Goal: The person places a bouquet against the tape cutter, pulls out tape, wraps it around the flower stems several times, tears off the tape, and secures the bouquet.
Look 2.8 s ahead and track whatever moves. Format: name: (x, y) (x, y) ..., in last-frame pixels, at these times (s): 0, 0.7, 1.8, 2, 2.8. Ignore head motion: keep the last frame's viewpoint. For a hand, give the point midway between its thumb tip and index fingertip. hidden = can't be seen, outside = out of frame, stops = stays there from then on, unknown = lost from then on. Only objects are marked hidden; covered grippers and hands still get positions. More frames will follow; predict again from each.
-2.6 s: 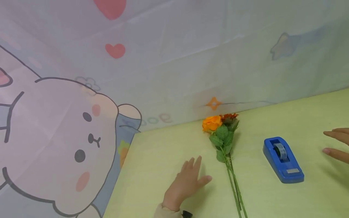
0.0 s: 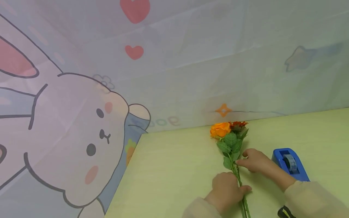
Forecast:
right hand: (240, 156) (233, 166) (230, 168) (230, 168) unknown

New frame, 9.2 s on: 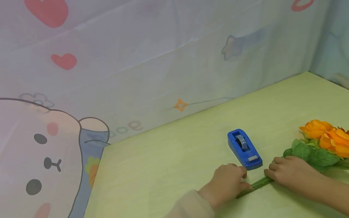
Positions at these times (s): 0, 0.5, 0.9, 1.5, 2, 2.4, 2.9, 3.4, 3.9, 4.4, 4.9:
strip of clear tape: hidden hidden hidden hidden hidden hidden (246, 149) (247, 151) (249, 154) (254, 160) (260, 167)
left hand: (246, 176) (231, 142) (236, 136) stops
right hand: (270, 170) (269, 170) (258, 152) (250, 145) (248, 149) stops

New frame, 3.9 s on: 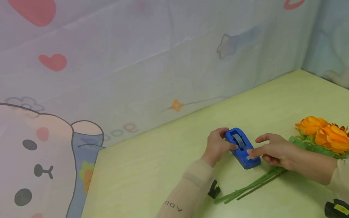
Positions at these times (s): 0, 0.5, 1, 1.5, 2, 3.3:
strip of clear tape: (246, 153) (252, 159) (258, 165) (264, 173) stops

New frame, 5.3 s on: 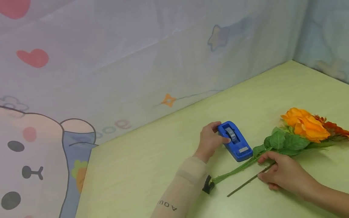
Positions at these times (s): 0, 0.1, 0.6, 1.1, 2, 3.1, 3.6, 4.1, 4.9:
left hand: (226, 130) (226, 129) (226, 129) (226, 129) (226, 129) (227, 130) (225, 142) (246, 168) (244, 169)
right hand: (255, 167) (255, 166) (258, 170) (260, 169) (258, 170) (262, 162) (262, 164) (258, 160) (256, 156)

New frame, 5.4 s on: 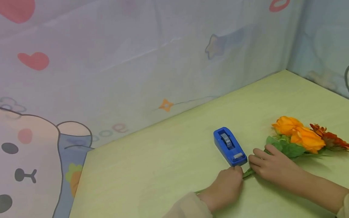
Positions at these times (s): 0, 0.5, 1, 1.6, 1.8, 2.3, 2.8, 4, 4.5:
right hand: (255, 158) (259, 155) (261, 156) (247, 165) (245, 168) (247, 166) (249, 163) (254, 159) (256, 158)

